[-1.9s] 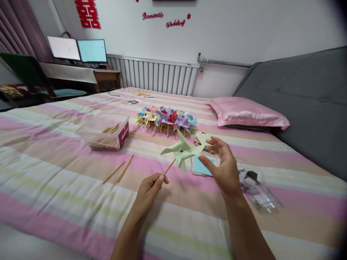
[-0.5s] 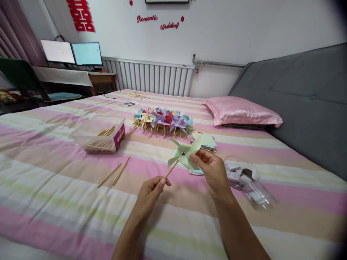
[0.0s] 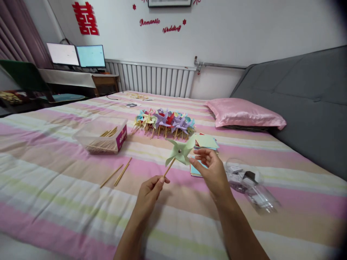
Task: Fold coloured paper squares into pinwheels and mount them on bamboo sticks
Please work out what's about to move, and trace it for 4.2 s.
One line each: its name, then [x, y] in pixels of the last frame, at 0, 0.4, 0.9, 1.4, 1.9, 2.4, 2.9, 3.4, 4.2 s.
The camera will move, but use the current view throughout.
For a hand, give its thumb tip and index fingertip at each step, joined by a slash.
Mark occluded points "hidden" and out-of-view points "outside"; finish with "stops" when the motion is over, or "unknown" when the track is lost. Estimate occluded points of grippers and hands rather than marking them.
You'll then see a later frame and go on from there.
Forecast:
light green paper pinwheel on a bamboo stick: [179, 152] [177, 149] [184, 153] [185, 154] [186, 154] [187, 157] [186, 154] [188, 155] [171, 145]
left hand: [165, 177]/[169, 183] [163, 177]/[165, 174] [167, 179]/[169, 176] [168, 179]/[171, 176] [167, 180]/[171, 179] [168, 181]/[172, 181] [168, 180]/[172, 180] [168, 180]/[172, 178] [161, 175]/[167, 180]
right hand: [191, 158]/[198, 152] [181, 163]/[185, 158] [189, 156]/[196, 147] [191, 156]/[194, 151] [194, 153]/[196, 150] [190, 159]/[191, 151] [189, 156]/[192, 150] [195, 154]/[194, 152] [194, 157]/[196, 150]

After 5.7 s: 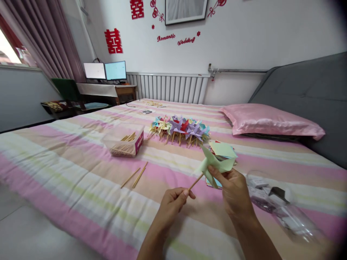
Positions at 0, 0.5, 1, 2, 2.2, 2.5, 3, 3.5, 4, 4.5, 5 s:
light green paper pinwheel on a bamboo stick: [213, 165] [212, 165] [212, 166] [212, 165] [212, 165] [212, 165] [214, 163] [217, 161] [193, 154] [187, 153] [193, 155]
left hand: [190, 189]/[194, 200] [190, 189]/[194, 200] [189, 189]/[194, 200] [190, 189]/[194, 200] [190, 189]/[194, 200] [190, 189]/[194, 200] [192, 188]/[195, 199] [192, 193]/[195, 192] [188, 190]/[189, 190] stops
right hand: [208, 166]/[208, 164] [207, 167]/[208, 165] [208, 167]/[209, 166] [207, 166]/[207, 165] [208, 166]/[207, 165] [208, 166]/[207, 164] [208, 165]/[206, 166] [209, 162]/[209, 163] [210, 159]/[207, 156] [196, 169]/[194, 172] [204, 163]/[205, 171]

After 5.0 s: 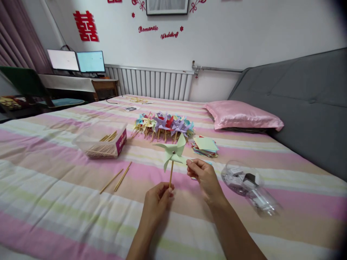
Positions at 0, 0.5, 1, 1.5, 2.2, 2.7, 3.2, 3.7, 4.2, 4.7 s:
light green paper pinwheel on a bamboo stick: [174, 153] [167, 152] [168, 145] [152, 124] [149, 125] [149, 124] [148, 121] stops
left hand: [173, 189]/[174, 189] [167, 188]/[172, 189] [147, 190]/[152, 185] [145, 196]/[152, 195] [146, 200]/[153, 200] [147, 199]/[154, 199] [147, 200]/[153, 199] [146, 199]/[151, 200] [151, 200]/[155, 199] [151, 242]/[153, 217]
right hand: [186, 160]/[188, 168] [162, 177]/[164, 179] [155, 166]/[157, 168] [145, 137]/[146, 137] [144, 136]/[147, 135] [145, 136]/[148, 135] [146, 136]/[149, 136] [146, 151]/[147, 152] [230, 230]/[230, 219] [244, 248]/[242, 230]

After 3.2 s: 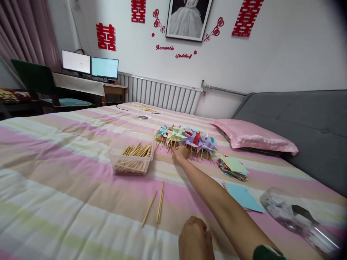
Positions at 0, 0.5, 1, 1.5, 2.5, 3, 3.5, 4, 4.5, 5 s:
left hand: [203, 234]/[207, 232] [205, 232]/[209, 234] [218, 236]/[217, 234] outside unknown
right hand: [174, 148]/[176, 148] [187, 167]/[186, 167] outside outside outside outside outside outside [324, 254]/[310, 242] [249, 191]/[247, 177]

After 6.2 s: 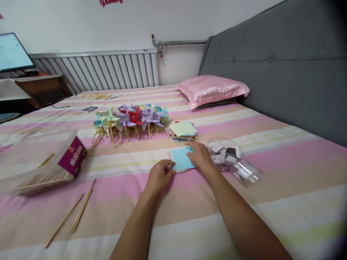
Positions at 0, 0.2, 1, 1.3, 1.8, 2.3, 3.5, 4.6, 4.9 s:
light blue paper square: [182, 158] [182, 158] [182, 158] [182, 158] [182, 159] [179, 159] [171, 155] [168, 160] [167, 158]
left hand: [173, 171]/[176, 164] [173, 171]/[175, 164] [172, 170]/[175, 162] [172, 169]/[176, 162] [173, 169]/[177, 162] [176, 168]/[182, 161] [155, 150]/[174, 157] [166, 157]/[168, 155] [164, 155]/[166, 158]
right hand: [188, 153]/[184, 143] [184, 158]/[181, 146] [186, 170]/[179, 155] [186, 170]/[180, 156] [181, 168]/[178, 155] [180, 158]/[178, 156] [176, 149]/[172, 149] [174, 172]/[169, 170] [173, 169]/[167, 169]

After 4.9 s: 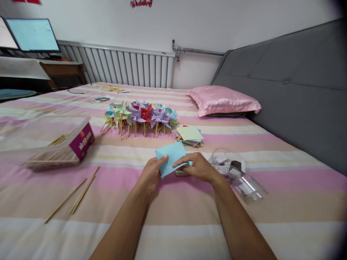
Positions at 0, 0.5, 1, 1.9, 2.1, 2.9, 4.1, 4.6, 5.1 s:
light blue paper square: [172, 158] [172, 159] [167, 156] [175, 164] [175, 164] [176, 166] [174, 165] [173, 160] [178, 166]
left hand: [171, 154]/[173, 158] [172, 155]/[172, 156] [166, 154]/[163, 154] [175, 160]/[174, 162] [176, 159]/[176, 162] [176, 162]/[178, 162] [177, 163]/[174, 160] [175, 159]/[173, 154] [175, 159]/[174, 164]
right hand: [178, 170]/[173, 168] [181, 169]/[176, 169] [184, 160]/[178, 148] [180, 168]/[182, 173] [180, 167]/[182, 170] [180, 165]/[186, 167] [178, 164]/[181, 160] [175, 160]/[178, 142] [181, 166]/[178, 150]

